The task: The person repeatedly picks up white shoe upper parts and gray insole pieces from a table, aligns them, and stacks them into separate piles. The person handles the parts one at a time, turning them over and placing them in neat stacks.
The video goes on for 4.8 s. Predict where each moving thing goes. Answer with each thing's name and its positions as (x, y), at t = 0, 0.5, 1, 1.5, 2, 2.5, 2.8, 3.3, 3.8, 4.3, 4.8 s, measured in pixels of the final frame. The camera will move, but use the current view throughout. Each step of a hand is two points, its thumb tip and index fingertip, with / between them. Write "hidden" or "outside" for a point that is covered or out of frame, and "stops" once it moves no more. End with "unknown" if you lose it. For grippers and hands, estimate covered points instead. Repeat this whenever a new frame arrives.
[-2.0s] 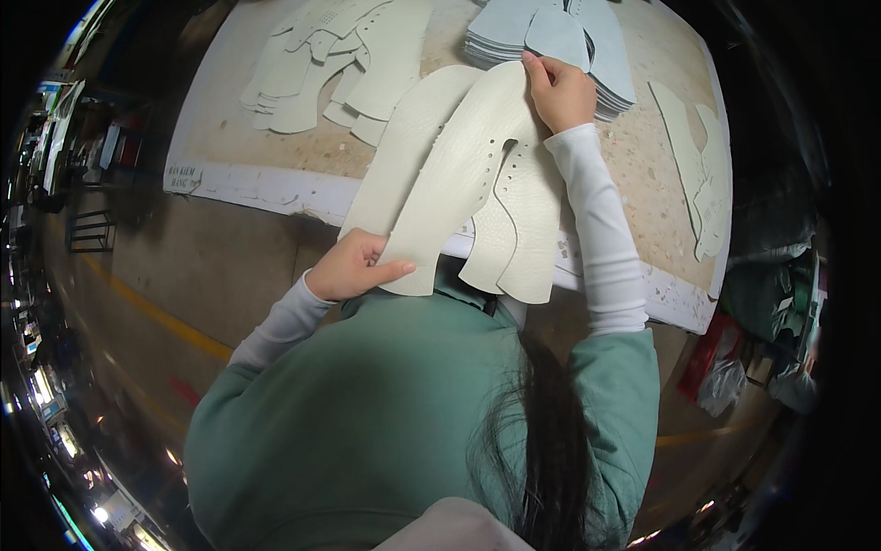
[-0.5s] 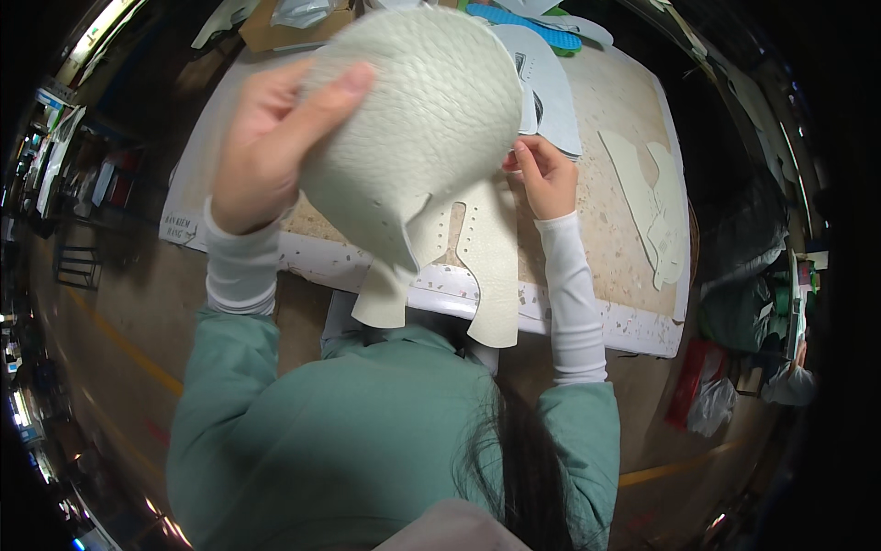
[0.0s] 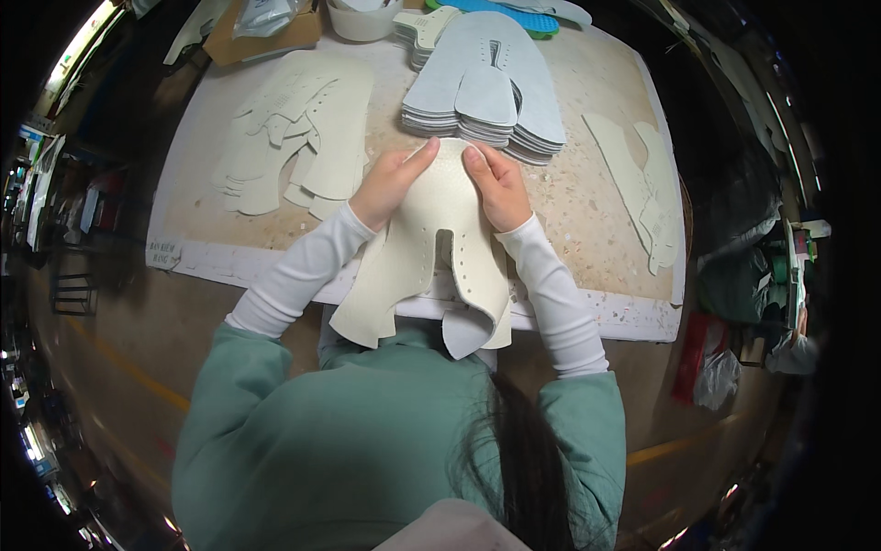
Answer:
cream leather shoe upper with gray back: (440, 223) (434, 231) (434, 230) (424, 215) (406, 219) (400, 215) (407, 212) (430, 227) (429, 231) (449, 236) (456, 228)
left hand: (433, 144)/(452, 162) (417, 144)/(442, 169) (416, 145)/(438, 165) (419, 126)/(404, 145) (388, 105)/(375, 134) (376, 98)/(361, 127) (370, 94)/(361, 121) (442, 143)/(454, 149) (433, 177)/(441, 167) (446, 229)/(452, 210) (424, 302)/(433, 294)
right hand: (469, 150)/(449, 146) (478, 151)/(440, 170) (472, 153)/(441, 174) (403, 153)/(418, 151) (389, 199)/(392, 193) (421, 293)/(415, 288) (460, 346)/(454, 348) (532, 281)/(513, 286) (420, 157)/(421, 154) (467, 134)/(476, 159) (489, 126)/(493, 134)

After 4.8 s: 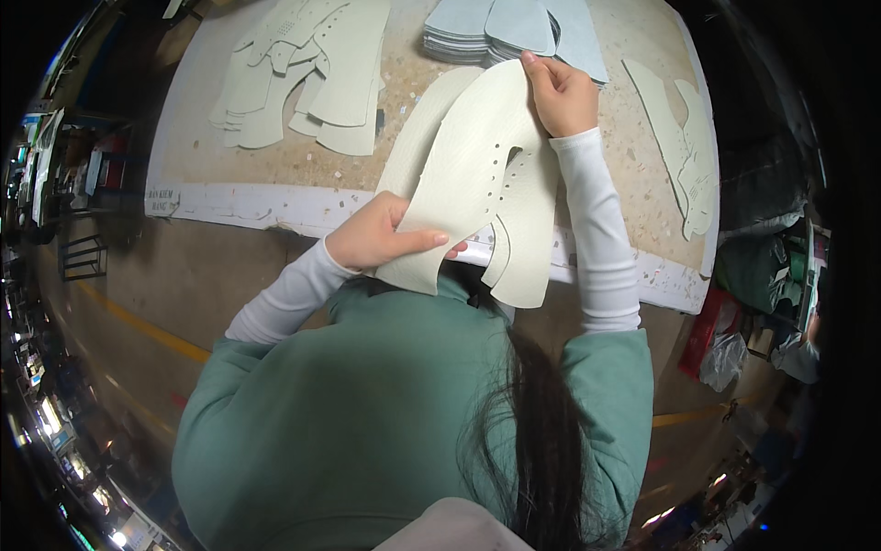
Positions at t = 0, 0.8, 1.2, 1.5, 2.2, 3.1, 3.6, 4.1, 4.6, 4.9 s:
cream leather shoe upper with gray back: (413, 149) (413, 149) (454, 118) (518, 196) (396, 136) (368, 134) (372, 130) outside outside outside
cream leather shoe upper with gray back: (482, 163) (489, 167) (487, 158) (464, 255) (320, 146) (300, 251) hidden hidden hidden hidden
left hand: (444, 242)/(454, 234) (347, 226)/(360, 196) (438, 210)/(448, 144) (461, 205)/(485, 173) (297, 185)/(304, 167) (317, 197)/(297, 181) (326, 191)/(315, 162) (346, 80)/(345, 27) (399, 80)/(412, 64) (329, 24)/(330, 8)
right hand: (522, 56)/(526, 66) (549, 77)/(552, 73) (549, 158)/(520, 137) (530, 173)/(517, 157) (481, 127)/(485, 89) (451, 163)/(445, 121) (437, 171)/(424, 132) outside (571, 11)/outside (518, 53)/(521, 29)

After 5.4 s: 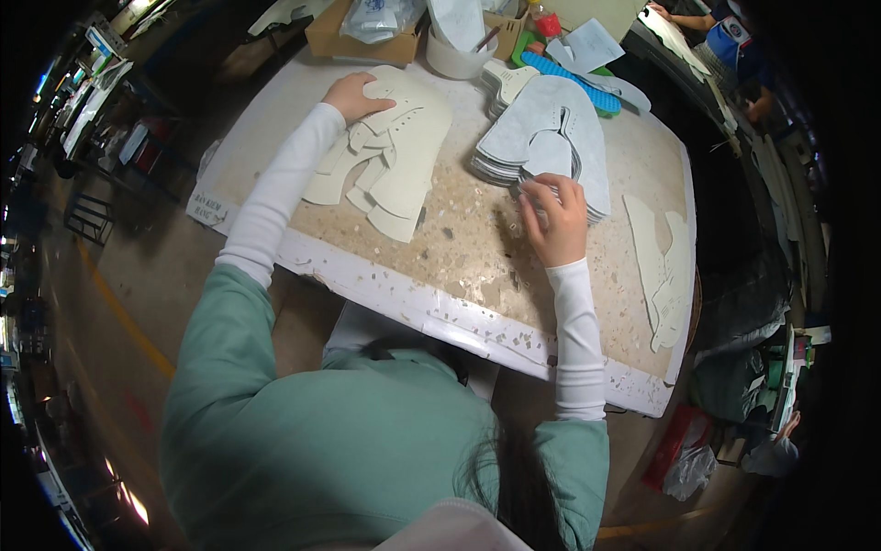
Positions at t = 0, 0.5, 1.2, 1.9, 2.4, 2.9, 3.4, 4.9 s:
cream leather shoe upper with gray back: (410, 145) (408, 157) (416, 182) (420, 183) (497, 244) stops
cream leather shoe upper with gray back: (385, 223) (386, 224) (410, 274) (401, 272) (410, 279) stops
small perforated cream leather piece: (374, 121) (364, 146) (379, 174) (373, 183) (460, 269) (399, 215) (424, 252) hidden
small perforated cream leather piece: hidden hidden hidden hidden hidden (453, 263) (452, 221) (513, 77)
left hand: (391, 107)/(371, 81) (352, 117)/(332, 113) (353, 176)/(349, 168) (367, 163)/(359, 137) (437, 243)/(453, 215) (408, 212)/(422, 206) (428, 191)/(470, 209) (497, 104)/(483, 107)
right hand: (528, 200)/(530, 189) (439, 172)/(450, 152) (451, 220)/(442, 185) (431, 210)/(437, 153) (553, 261)/(556, 230) (486, 244)/(495, 228) (503, 209)/(503, 195) (472, 241)/(475, 222)

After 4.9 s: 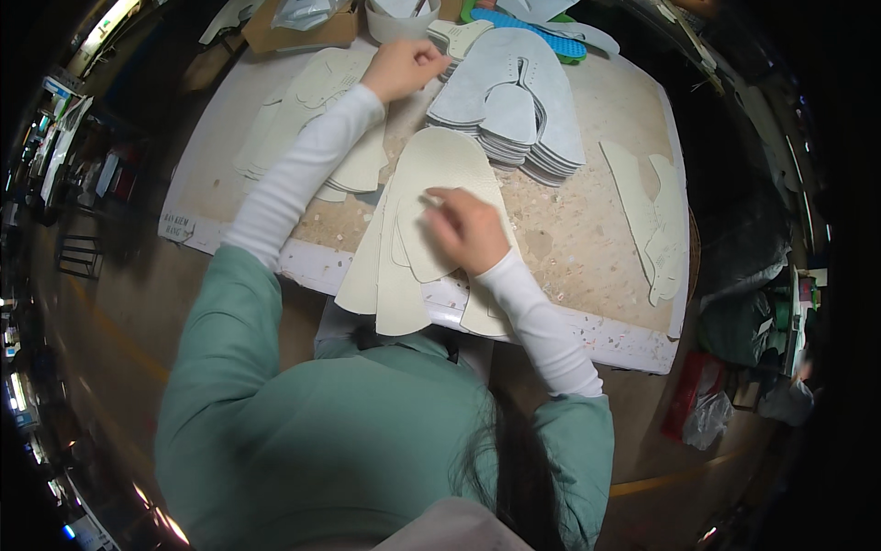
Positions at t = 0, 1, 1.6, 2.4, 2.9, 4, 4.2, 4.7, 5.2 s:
cream leather shoe upper with gray back: (457, 172) (457, 172) (457, 172) (457, 172) (443, 208) (566, 228) (456, 218) (440, 228) (442, 233)
rounded leather shoe tongue: (424, 237) (363, 141) (404, 187) (492, 108) hidden hidden hidden hidden hidden
rounded leather shoe tongue: (399, 248) (428, 241) (443, 200) (513, 113) stops
left hand: (447, 65)/(433, 71) (368, 107)/(398, 106) (412, 190)/(429, 178) (349, 219)/(361, 210) (372, 233)/(376, 211) (354, 238)/(370, 206) (343, 230)/(358, 204) (437, 132)/(446, 121) (456, 148)/(471, 171)
right hand: (437, 212)/(439, 191) (443, 242)/(447, 226) (473, 189)/(475, 173) (535, 100)/(538, 91) (490, 196)/(505, 187) (637, 299)/(681, 245) (539, 240)/(553, 200) (481, 177)/(484, 162) (488, 158)/(469, 158)

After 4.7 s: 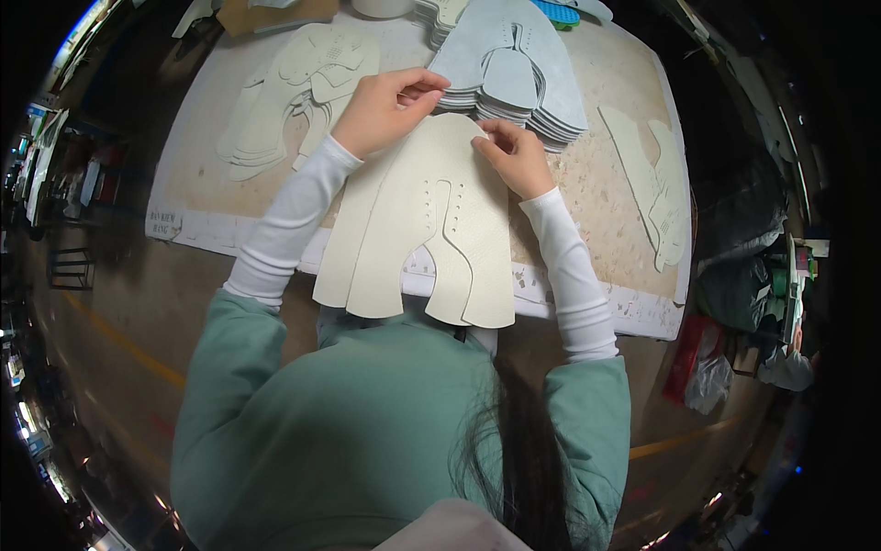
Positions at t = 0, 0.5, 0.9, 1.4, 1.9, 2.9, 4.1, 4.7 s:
cream leather shoe upper with gray back: (440, 200) (447, 203) (448, 200) (451, 200) (437, 197) (415, 199) (427, 210) (436, 209)
left hand: (433, 100)/(441, 89) (455, 116)/(471, 140) (446, 119)/(468, 146) (445, 122)/(466, 151) (451, 113)/(439, 127) (411, 79)/(394, 104) (448, 132)/(460, 127) (433, 184)/(433, 173)
right hand: (479, 145)/(481, 130) (488, 125)/(467, 126) (499, 127)/(462, 151) (507, 128)/(459, 158) (441, 140)/(454, 146) (429, 243)/(424, 236) (471, 115)/(466, 107) (448, 110)/(450, 123)

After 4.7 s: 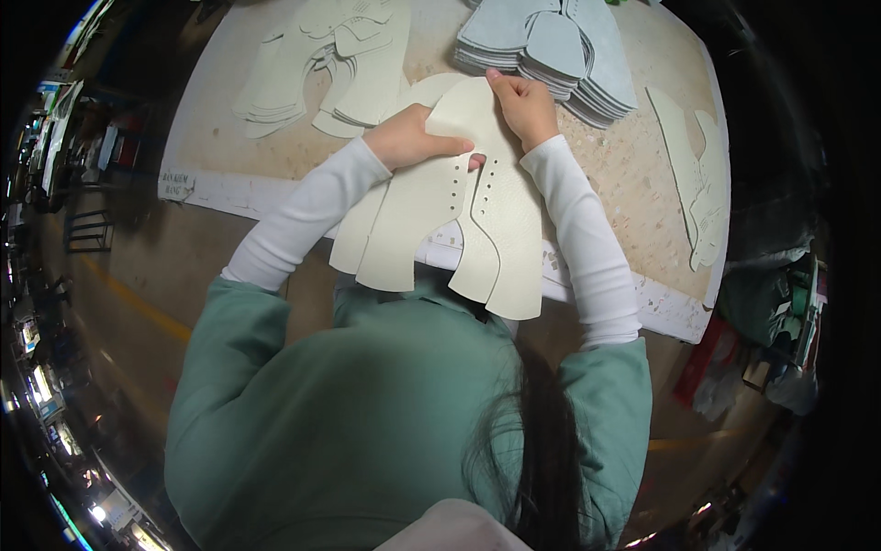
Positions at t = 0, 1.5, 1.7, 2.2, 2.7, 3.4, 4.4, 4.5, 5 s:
cream leather shoe upper with gray back: (468, 176) (460, 185) (472, 183) (537, 260) stops
cream leather shoe upper with gray back: (358, 223) (358, 223) (391, 159) (361, 37) (483, 180) (473, 184) (460, 166) (449, 162) (431, 155)
left hand: (466, 149)/(466, 137) (410, 88)/(403, 74) (445, 86)/(422, 84) (192, 27)/outside (496, 86)/(506, 102) (472, 83)/(495, 117) (474, 58)/(462, 80) (457, 43)/(443, 70) (417, 27)/(410, 56)
right hand: (486, 72)/(488, 87) (508, 90)/(506, 88) (527, 116)/(528, 109) (553, 101)/(546, 96) (543, 92)/(517, 94) (535, 102)/(495, 128) (454, 89)/(474, 95) (443, 89)/(456, 97) (434, 170)/(432, 173)

